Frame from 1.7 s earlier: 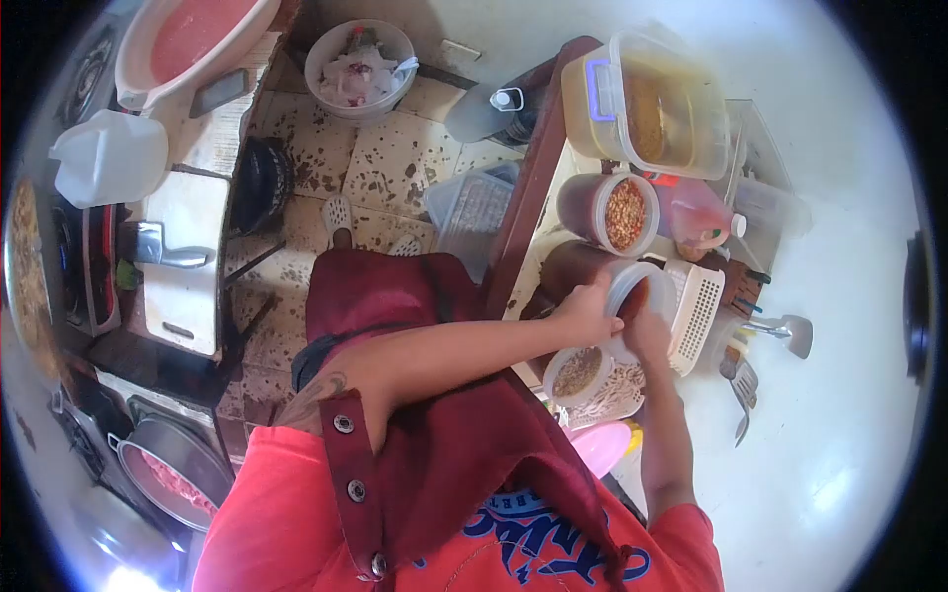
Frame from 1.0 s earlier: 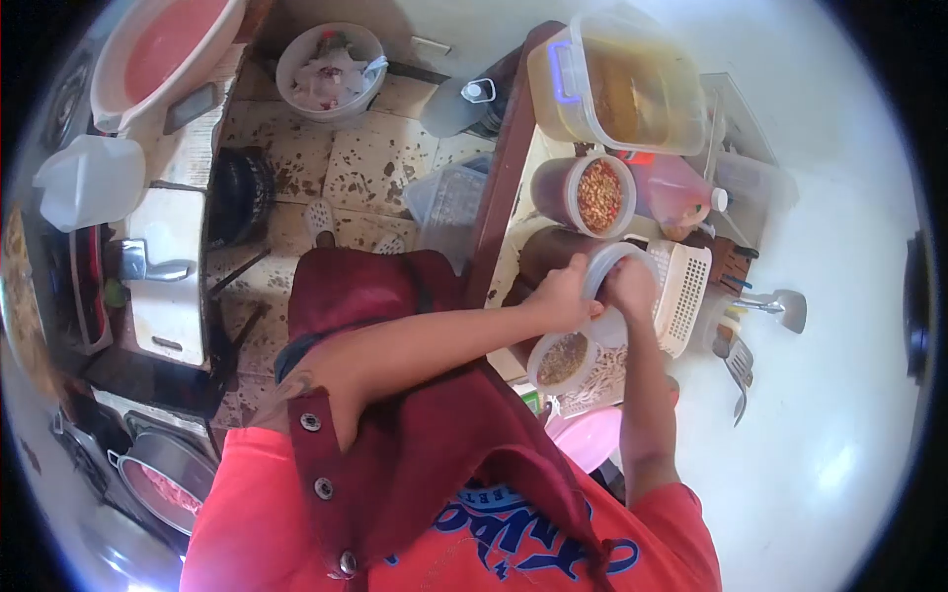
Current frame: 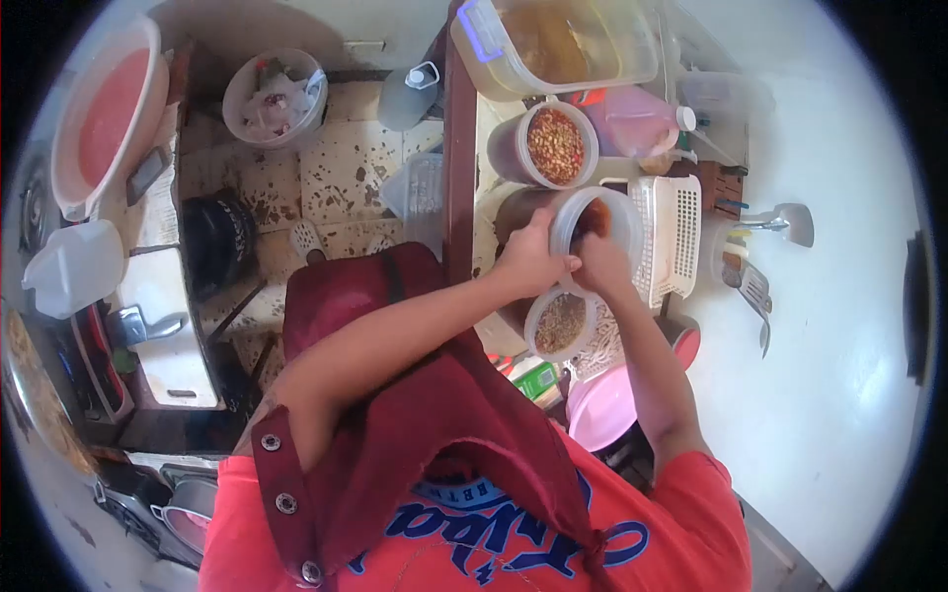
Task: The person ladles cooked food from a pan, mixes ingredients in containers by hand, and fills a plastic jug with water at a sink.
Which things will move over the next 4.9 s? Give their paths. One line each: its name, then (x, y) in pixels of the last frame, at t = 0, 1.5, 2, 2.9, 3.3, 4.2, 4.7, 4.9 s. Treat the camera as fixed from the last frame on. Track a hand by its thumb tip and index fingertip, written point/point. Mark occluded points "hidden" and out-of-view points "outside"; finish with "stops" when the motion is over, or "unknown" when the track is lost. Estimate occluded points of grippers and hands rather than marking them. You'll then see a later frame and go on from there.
left hand: (572, 261)/(549, 216) (573, 261)/(547, 225) (572, 263)/(550, 228) (422, 201)/(417, 190) (223, 311)/(228, 311) (267, 333)/(268, 328) (281, 361)/(283, 359) (283, 359)/(284, 358)
right hand: (584, 245)/(593, 240) (588, 247)/(596, 244) (582, 230)/(586, 228) (582, 243)/(593, 246) (610, 233)/(616, 237) (606, 230)/(608, 227) (586, 249)/(600, 247) (588, 223)/(597, 227)

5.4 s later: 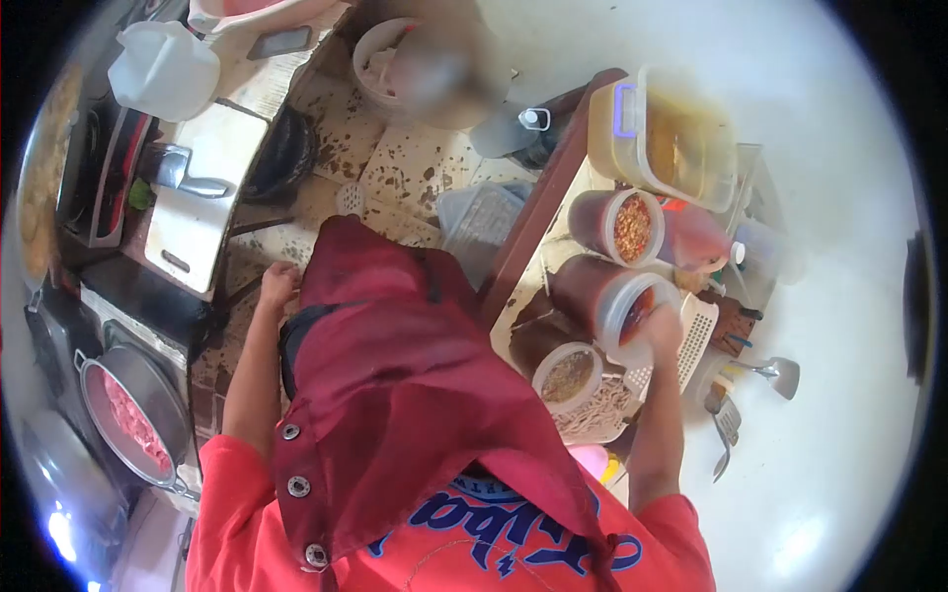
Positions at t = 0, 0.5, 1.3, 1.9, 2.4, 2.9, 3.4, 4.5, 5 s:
large metal ladle: hidden hidden hidden hidden hidden (647, 336) (681, 355) hidden (611, 339)
left hand: (297, 270)/(298, 267) (298, 269)/(299, 266) (285, 260)/(284, 258) (638, 327)/(630, 299) (628, 322)/(624, 298) (434, 190)/(427, 189) (310, 227)/(310, 227) (318, 219)/(318, 216) (302, 238)/(302, 236)
right hand: (644, 315)/(646, 316) (625, 316)/(628, 323) (658, 312)/(651, 312) (657, 324)/(650, 321) (628, 326)/(621, 324) (662, 366)/(655, 374) (682, 411)/(671, 420) (586, 369)/(593, 369) (590, 389)/(594, 393)

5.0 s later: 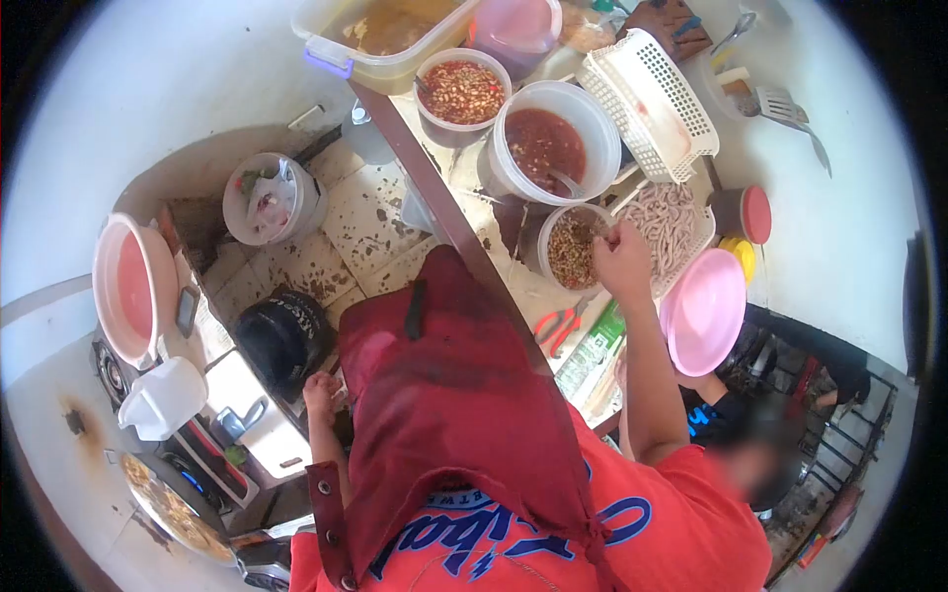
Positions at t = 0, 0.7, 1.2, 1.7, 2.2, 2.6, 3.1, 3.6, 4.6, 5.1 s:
small metal ladle: (601, 232) (597, 253) hidden hidden hidden hidden hidden (598, 249) hidden hidden
left hand: (325, 374)/(327, 372) (364, 417)/(365, 414) (365, 427)/(365, 423) (381, 429)/(382, 426) (374, 432)/(374, 429) (376, 435)/(377, 431) (378, 440)/(379, 437) (379, 441)/(379, 437) (381, 442)/(381, 438) (389, 447)/(390, 443)
right hand: (601, 243)/(611, 239) (606, 253)/(617, 249) (608, 257)/(619, 255) (586, 278)/(599, 274) (577, 275)/(590, 273) (570, 259)/(579, 257) (585, 267)/(596, 264) (598, 240)/(608, 245) (601, 256)/(609, 258) (577, 242)/(586, 242)

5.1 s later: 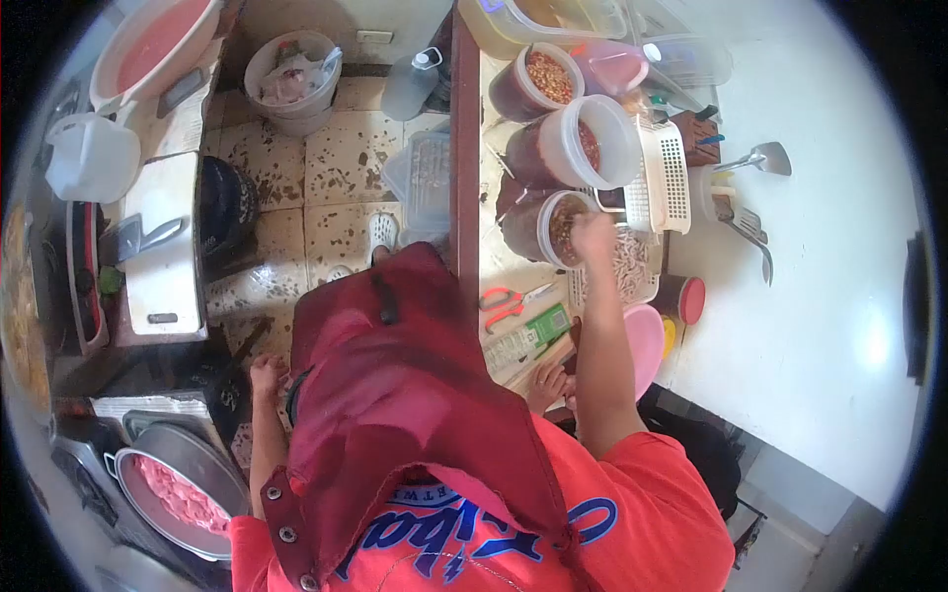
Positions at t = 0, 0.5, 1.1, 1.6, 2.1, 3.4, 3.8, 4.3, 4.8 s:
small metal ladle: hidden hidden hidden hidden hidden (571, 229) (574, 236) (578, 242) (582, 248)
left hand: (277, 356)/(277, 353) (262, 357)/(263, 355) (280, 363)/(280, 361) (267, 367)/(266, 362) (264, 378)/(265, 377) (269, 368)/(270, 365) (267, 366)/(269, 364) (271, 364)/(273, 363) (270, 356)/(272, 354)
right hand: (577, 218)/(581, 225) (571, 247)/(578, 251) (580, 220)/(585, 227) (563, 235)/(572, 239) (585, 246)/(589, 250) (571, 239)/(577, 244) (573, 244)/(579, 246) (577, 233)/(583, 239) (611, 255)/(609, 265)

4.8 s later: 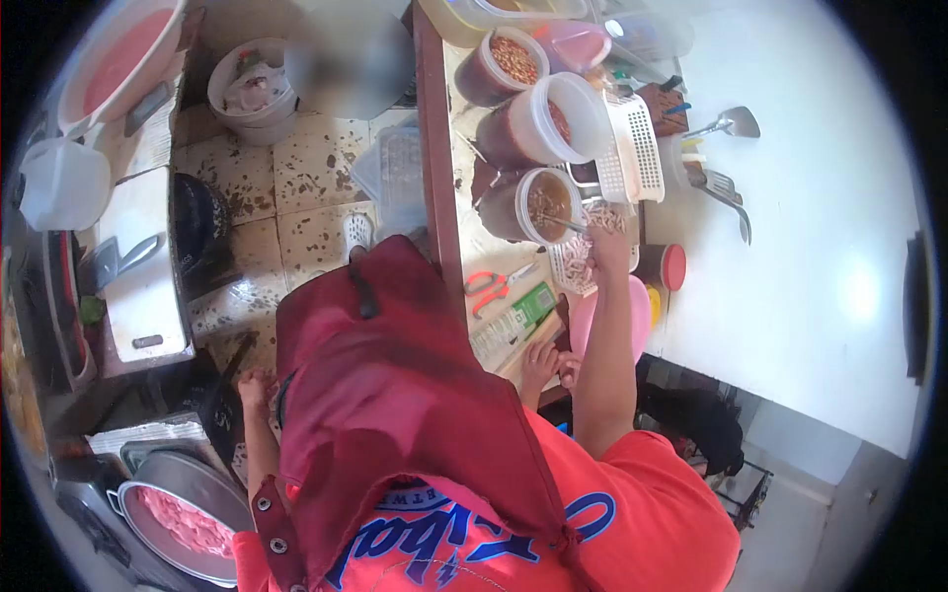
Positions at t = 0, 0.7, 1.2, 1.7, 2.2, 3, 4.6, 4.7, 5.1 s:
white translucent plastic jug: (65, 185) (65, 185) (65, 185) (65, 185) (65, 185) (65, 185) outside outside (551, 580)
small metal ladle: (561, 222) (593, 211) (563, 219) (569, 219) (574, 218) hidden hidden hidden hidden
left hand: (260, 368)/(261, 365) (256, 356)/(258, 354) (262, 360)/(263, 358) (256, 366)/(257, 364) (254, 364)/(255, 364) (246, 368)/(244, 366) outside outside unknown
right hand: (592, 226)/(590, 236) (630, 233)/(630, 243) (581, 229)/(590, 237) (552, 221)/(560, 229) (582, 214)/(586, 220) (332, 176)/(330, 154) outside outside unknown

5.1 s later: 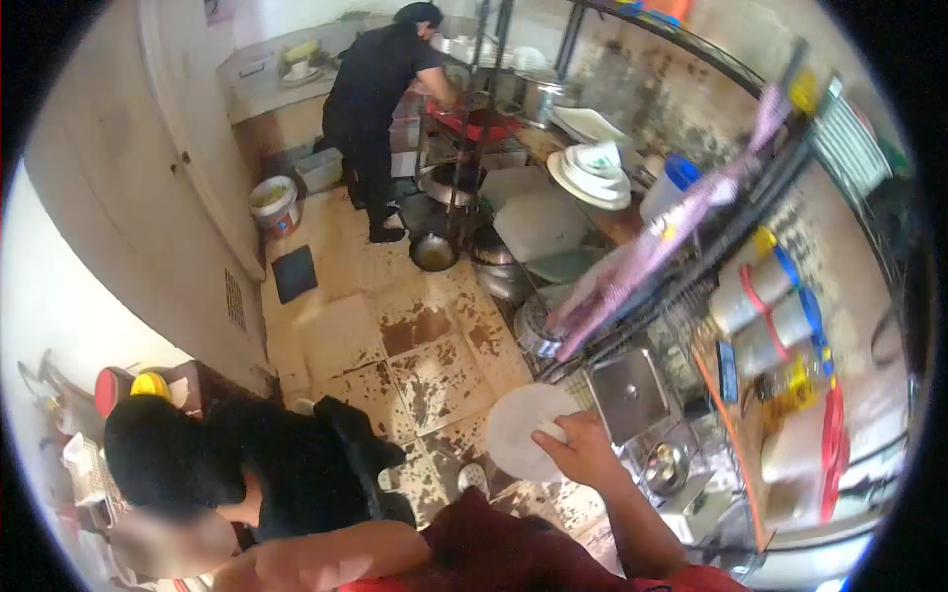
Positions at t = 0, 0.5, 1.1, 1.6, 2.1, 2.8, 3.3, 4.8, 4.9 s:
white translucent plastic jug: (526, 535) (421, 221) (299, 125) (289, 45) (345, 13) (365, 48) (369, 49) (362, 53) (363, 55)

